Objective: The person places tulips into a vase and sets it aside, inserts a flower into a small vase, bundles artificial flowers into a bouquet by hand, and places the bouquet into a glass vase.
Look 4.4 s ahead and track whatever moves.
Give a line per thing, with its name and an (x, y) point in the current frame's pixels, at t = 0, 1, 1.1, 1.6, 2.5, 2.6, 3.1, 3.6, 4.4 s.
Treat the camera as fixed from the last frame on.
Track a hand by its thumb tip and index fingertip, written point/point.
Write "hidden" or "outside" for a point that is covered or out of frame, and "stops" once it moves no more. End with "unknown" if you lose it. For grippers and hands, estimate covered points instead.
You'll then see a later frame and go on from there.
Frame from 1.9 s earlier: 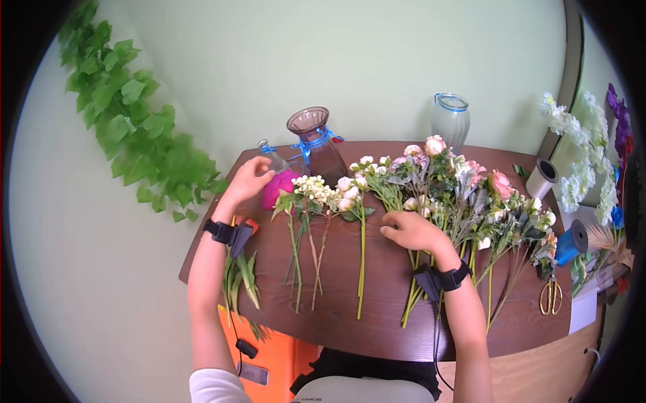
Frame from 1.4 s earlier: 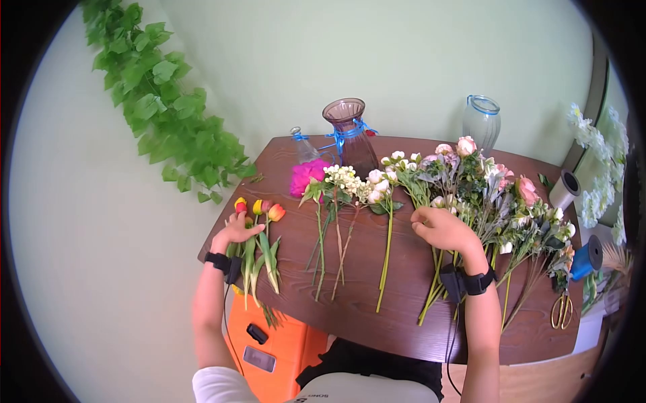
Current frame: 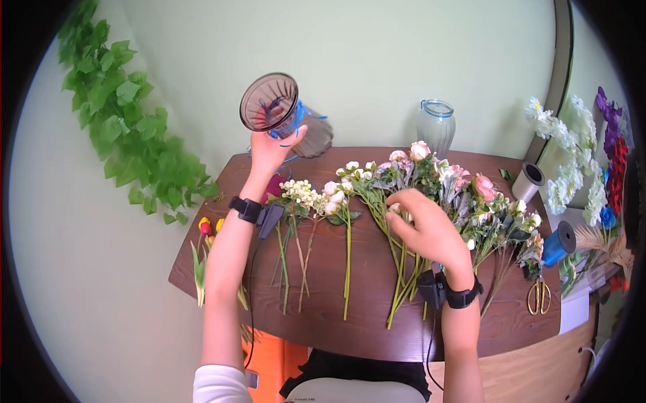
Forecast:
smoky purple glass vase with blue ribbon: (290, 119) (363, 230) stops
red tulip: (205, 229) (205, 229) (205, 229) (205, 229) (205, 229) (205, 229) (205, 229) (204, 230) (180, 210)
dusty pink tulip: hidden hidden hidden hidden hidden hidden (220, 209) (252, 224) (252, 224)
left hand: (305, 128)/(284, 105) (367, 250)/(370, 202) (367, 253)/(371, 203) (366, 252)/(374, 205) (237, 262)/(224, 261) (237, 265)/(222, 268) (233, 250)/(229, 258) (212, 257)/(207, 257) (192, 248)/(193, 255)
right hand: (393, 218)/(396, 206) (378, 241)/(371, 209) (377, 243)/(372, 212) (379, 246)/(374, 213) (389, 231)/(394, 204) (387, 232)/(392, 207) (390, 233)/(394, 209) stops

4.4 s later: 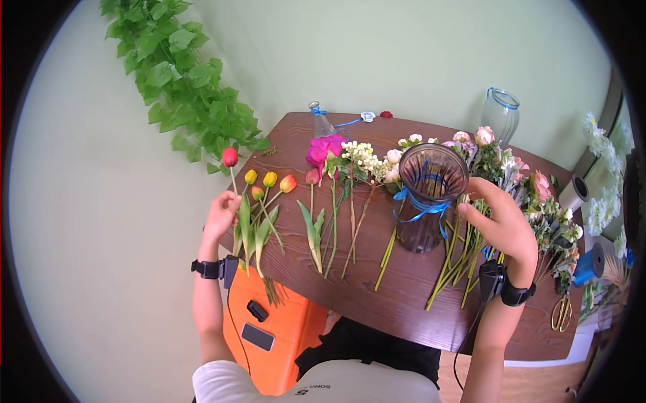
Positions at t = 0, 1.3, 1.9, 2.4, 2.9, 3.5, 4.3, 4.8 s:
red tulip: (230, 157) outside (377, 83) (386, 87) (379, 97) (369, 104) (380, 98) (389, 100)
left hand: (239, 197)/(238, 204) (373, 25)/(372, 34) (420, 149)/(419, 145) (417, 125)/(418, 142) (408, 139)/(413, 147) (405, 136)/(411, 143) (409, 133)/(414, 134) (411, 140)/(417, 140)

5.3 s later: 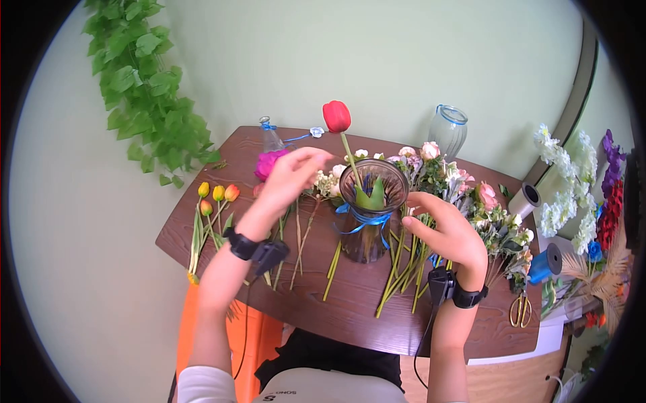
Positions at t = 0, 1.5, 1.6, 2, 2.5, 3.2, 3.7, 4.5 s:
small orange tulip bud: (206, 208) (219, 190) (229, 192) (228, 192) (229, 192) (188, 190) (195, 200) (193, 201)
left hand: (323, 157)/(329, 159) (213, 215)/(210, 222) (224, 219)/(220, 225) (211, 229)/(205, 227) (227, 235)/(220, 233) (184, 219)/(179, 226) (191, 217)/(186, 217) (230, 218)/(226, 203)

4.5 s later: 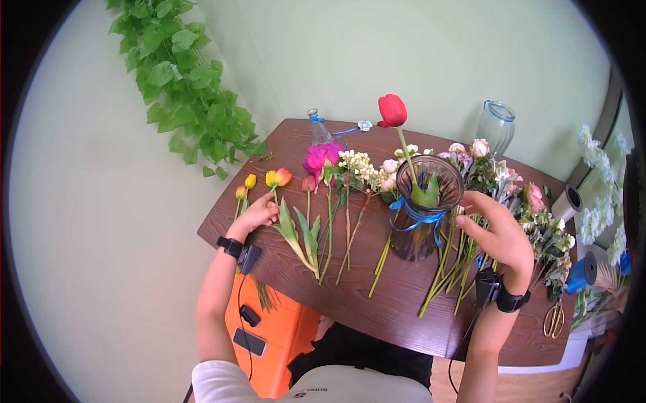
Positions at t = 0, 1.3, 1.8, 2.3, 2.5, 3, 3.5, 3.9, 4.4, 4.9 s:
red tulip: (393, 110) (393, 110) (393, 110) (393, 110) (393, 110) (414, 106) (401, 96) (376, 105) (367, 109) (377, 103)
yellow tulip: (272, 178) (287, 117) (484, 198) (615, 130) hidden hidden (585, 51) (511, 86) (488, 130) (467, 114)
left hand: (277, 210)/(273, 195) (281, 165)/(295, 160) (430, 261)/(448, 261) (417, 180)/(425, 179) (401, 170)/(408, 161) (414, 151)/(416, 145) (419, 143)/(422, 135) (406, 147)/(407, 142) (400, 153)/(400, 147) (407, 156)/(410, 146)
right hand: (462, 221)/(466, 198) (465, 211)/(467, 195) (461, 239)/(455, 209) (590, 162)/(575, 144) unknown

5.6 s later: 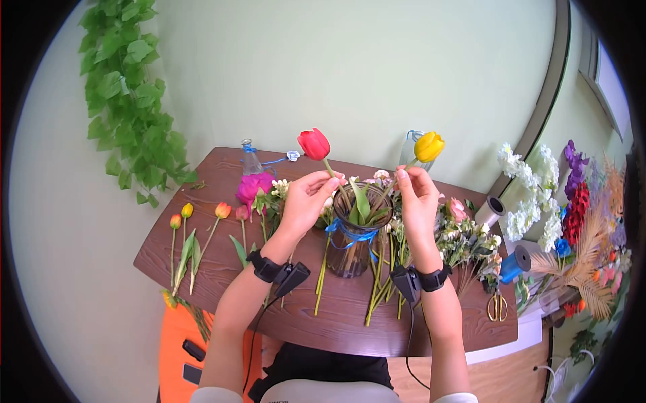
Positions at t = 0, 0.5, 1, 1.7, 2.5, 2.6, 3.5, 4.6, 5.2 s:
yellow tulip: (429, 146) (414, 149) stops
large orange tulip: (223, 210) (223, 210) (223, 210) (223, 210) (220, 154) (232, 151) (557, 163) (424, 166) (426, 184)
left hand: (336, 181)/(341, 176) (339, 184)/(344, 175) (289, 187)/(292, 179) (207, 255)/(200, 252) (225, 245)/(224, 243) (237, 251)/(236, 248) (328, 216)/(333, 210) (348, 212)/(355, 204) (348, 213)/(355, 204)
right hand: (399, 173)/(398, 173) (389, 181)/(387, 177) (424, 188)/(426, 180) (425, 217)/(428, 212) (390, 231)/(385, 227) (379, 236)/(371, 229) (533, 175)/(525, 164) (393, 192)/(392, 194) (391, 206)/(393, 201)

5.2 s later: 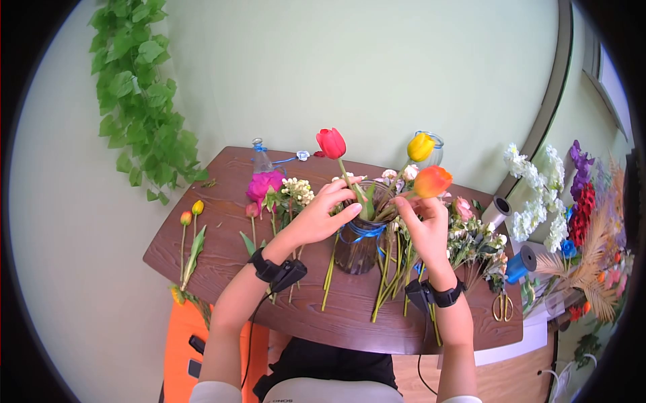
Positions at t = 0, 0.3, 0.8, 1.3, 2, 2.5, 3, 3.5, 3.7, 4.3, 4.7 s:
large orange tulip: (432, 181) (433, 170) (427, 177) (413, 182) (402, 170) (418, 169) stops
yellow tulip: (198, 208) (198, 208) (198, 208) (198, 208) (198, 208) (198, 208) (200, 206) (198, 140) (236, 126) (475, 221) (541, 204)
left hand: (356, 208)/(364, 200) (348, 208)/(352, 191) (280, 215)/(285, 205) (264, 220)/(270, 213) (195, 229)/(197, 226) (193, 240)/(188, 237) (196, 238)/(194, 240) (205, 208)/(207, 209) (233, 218)/(236, 214) (372, 283)/(375, 275) (362, 227)/(343, 184)
right hand: (398, 202)/(399, 197) (399, 197)/(401, 187) (397, 203)/(398, 197) (385, 207)/(389, 197) (384, 202)/(383, 194) (388, 206)/(393, 196) (402, 209)/(403, 196) (438, 213)/(440, 209) (430, 227)/(426, 225) (413, 266)/(400, 259) (494, 229)/(482, 224)

